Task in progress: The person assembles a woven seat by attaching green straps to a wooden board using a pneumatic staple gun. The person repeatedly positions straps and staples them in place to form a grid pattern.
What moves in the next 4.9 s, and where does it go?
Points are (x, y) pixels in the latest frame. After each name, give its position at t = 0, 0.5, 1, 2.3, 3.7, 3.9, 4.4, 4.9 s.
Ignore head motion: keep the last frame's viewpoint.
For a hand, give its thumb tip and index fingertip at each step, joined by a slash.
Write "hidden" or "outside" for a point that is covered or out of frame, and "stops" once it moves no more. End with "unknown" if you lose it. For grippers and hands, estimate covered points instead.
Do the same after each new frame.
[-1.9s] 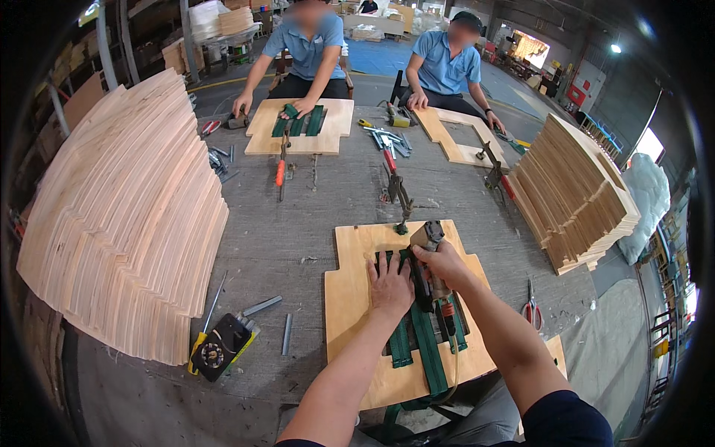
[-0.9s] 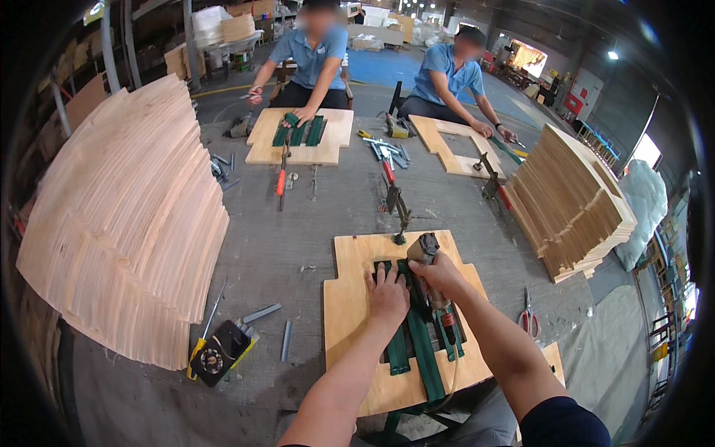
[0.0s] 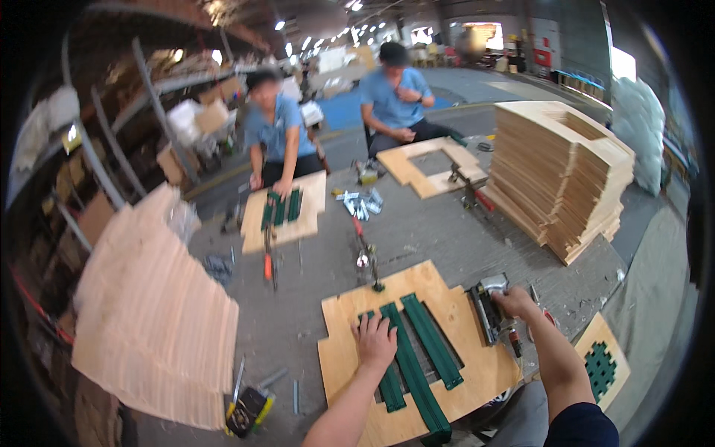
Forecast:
long green webbing strap: (422, 391) (422, 391) (422, 391) (416, 389) (427, 420) (428, 422) stops
left hand: (395, 328)/(386, 318) (403, 370)/(374, 352) (416, 381)/(384, 356) (409, 432)/(408, 406) (413, 420)/(424, 397) stops
right hand: (491, 294)/(505, 301) (507, 356)/(507, 352) (509, 385)/(505, 384) (417, 396)/(412, 405) (434, 435)/(430, 446) (435, 437)/outside (437, 436)/outside (438, 441)/outside

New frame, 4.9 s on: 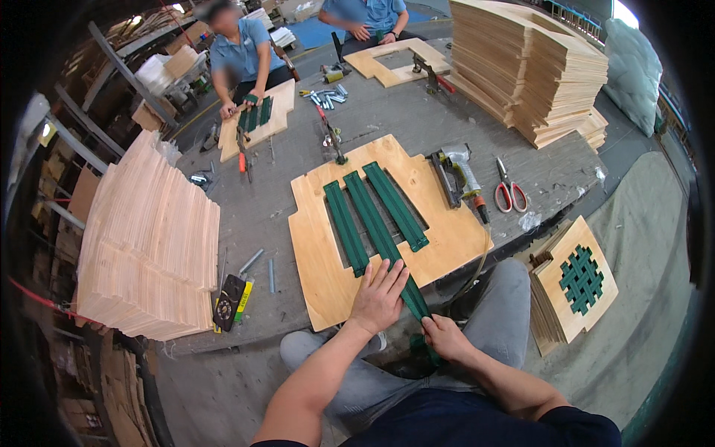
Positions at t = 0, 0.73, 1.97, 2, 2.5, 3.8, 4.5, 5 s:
pneumatic staple gun: (461, 177) (461, 177) (461, 177) (461, 177) (463, 178) (422, 274) (451, 269) (447, 273)
long green webbing strap: (414, 299) (410, 293) (403, 285) (405, 284) (412, 283) (427, 283) (418, 278) (380, 282)
left hand: (400, 295)/(406, 270) (408, 321)/(411, 309) (418, 292)/(412, 288) (419, 292)/(412, 287) (421, 293)/(413, 285) (430, 296)/(422, 281) (424, 293)/(423, 302) (360, 225)/(374, 234)
right hand: (423, 319)/(424, 334) (413, 308)/(423, 314) (451, 245)/(451, 243) (460, 215)/(462, 209) (457, 170)/(461, 161) (404, 280)/(411, 273) (433, 268)/(437, 262) (427, 273)/(433, 262)

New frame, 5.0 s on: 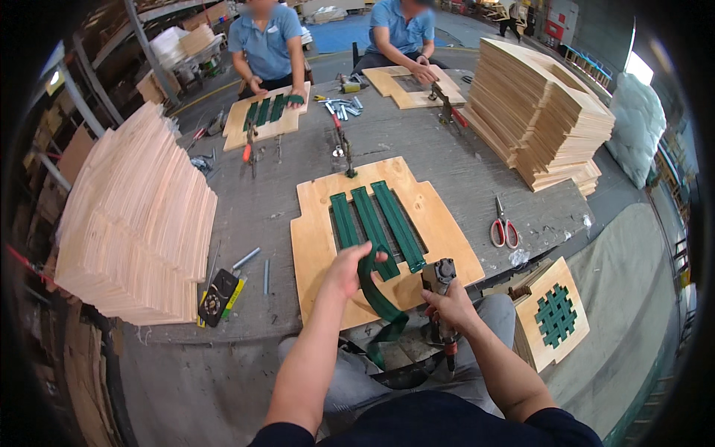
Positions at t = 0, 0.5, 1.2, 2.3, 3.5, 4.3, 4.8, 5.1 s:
pneumatic staple gun: (441, 296) (412, 279) (398, 281) (471, 239) (504, 235) stops
long green webbing strap: (378, 297) (387, 296) (387, 295) (386, 274) (381, 301) (382, 302) (362, 352) (351, 360)
red-handled scissors: (503, 226) (503, 226) (503, 226) (503, 226) (431, 269) (410, 274) (520, 229) (522, 224)
left hand: (368, 240)/(379, 251) (382, 233)/(391, 241) (383, 233)/(391, 242) (392, 283)/(382, 289) (370, 242)/(376, 258) (374, 250)/(383, 262) (353, 353)/(359, 337) (347, 357)/(352, 342)
right hand: (423, 294)/(429, 284) (406, 285)/(411, 285) (400, 288)/(406, 283) (453, 230)/(468, 249) (435, 282)/(435, 259) (417, 287)/(418, 269) (519, 236)/(526, 231) (534, 213)/(531, 212)

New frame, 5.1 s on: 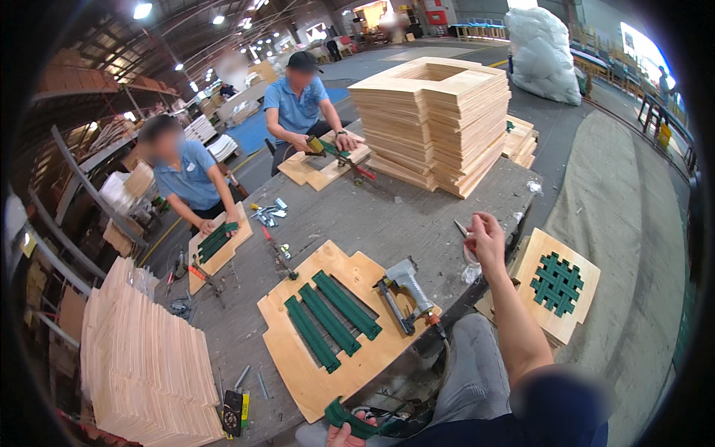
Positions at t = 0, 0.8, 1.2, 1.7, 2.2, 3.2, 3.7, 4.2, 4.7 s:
pneumatic staple gun: (407, 292) (455, 252) stops
plywood seat board with green straps: (330, 320) (330, 320) (330, 320) (330, 320) (330, 320) (330, 320) (339, 310) (318, 318) (310, 332)
long green webbing strap: (355, 422) (355, 422) (332, 380) (336, 363) (320, 349) (338, 414) (342, 424) (302, 441) outside
red-handled scissors: (467, 237) (487, 238) stops
red-handled toggle clamp: (278, 253) (278, 253) (278, 253) (278, 253) (290, 242) (272, 228) stops
left hand: (349, 421)/(351, 408) (351, 421)/(350, 408) (308, 364)/(315, 356) (316, 325)/(309, 311) (315, 329)/(308, 316) (301, 407)/(300, 405) (320, 403)/(321, 402) (262, 420)/(261, 413) (225, 431)/(223, 424)
right hand: (471, 221)/(470, 220) (463, 249)/(471, 247) (477, 227)/(473, 217) (288, 218)/(290, 217) (258, 203)/(266, 211) (441, 358)/(442, 362) (426, 373)/(425, 371) (442, 315)/(414, 332) (404, 317)/(388, 334)

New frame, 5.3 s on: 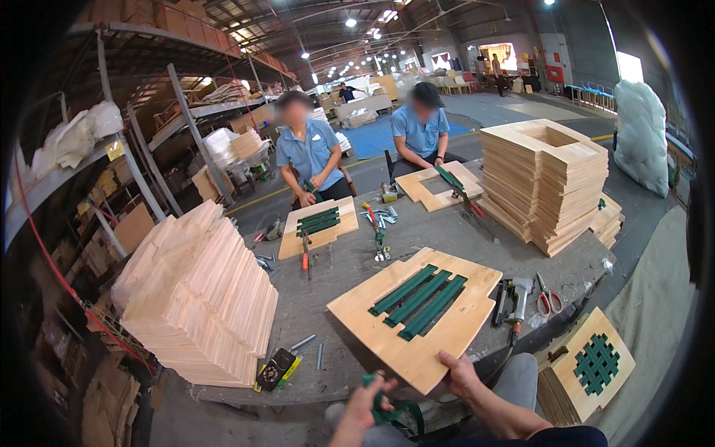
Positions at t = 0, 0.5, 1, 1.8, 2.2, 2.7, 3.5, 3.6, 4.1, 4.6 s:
plywood seat board with green straps: (418, 302) (398, 318) (413, 330) (417, 322) (409, 325) (409, 325) (409, 325) (409, 325) (412, 319) (414, 318)
long green webbing strap: (387, 411) (369, 425) (367, 424) (363, 415) (378, 387) (373, 380) (374, 380) (375, 384) (376, 396) (377, 401)
red-handled toggle clamp: (375, 232) (375, 232) (375, 232) (375, 232) (375, 232) (383, 245) (378, 253) stops
left hand: (378, 377)/(382, 374) (359, 398)/(349, 382) (356, 402)/(348, 387) (353, 377)/(352, 378) (385, 341)/(386, 327) (383, 355)/(385, 334) (383, 357)/(386, 335) (382, 355)/(384, 335) (357, 348)/(352, 337) (378, 393)/(375, 386)
right hand: (440, 352)/(439, 343) (437, 355)/(433, 357) (435, 382)/(433, 388) (442, 383)/(445, 395) (411, 278)/(412, 281) (354, 211)/(364, 200) (393, 225)/(394, 223) (421, 247)/(420, 246) (468, 325)/(469, 315) (462, 314)/(466, 306)

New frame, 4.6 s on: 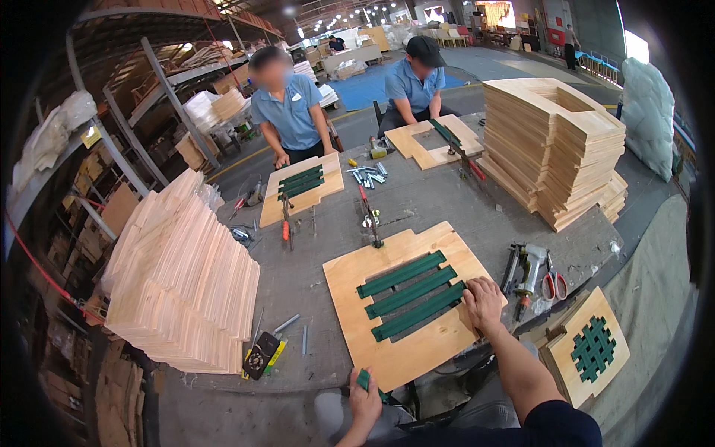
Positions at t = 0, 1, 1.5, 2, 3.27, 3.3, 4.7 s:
long green webbing strap: (371, 387) (414, 339) (449, 362) (430, 347) (427, 357) (426, 357) (402, 325)
left hand: (371, 378)/(368, 369) (379, 328)/(384, 307) (426, 393)/(428, 390) (427, 381)/(435, 375) (405, 318)/(403, 312) (404, 317)/(399, 311) (398, 309)/(397, 311)
right hand: (465, 291)/(469, 282) (424, 365)/(415, 366) (457, 335)/(453, 325) (461, 350)/(438, 379) (441, 388)/(447, 380) (441, 386)/(449, 375) (422, 305)/(400, 313)

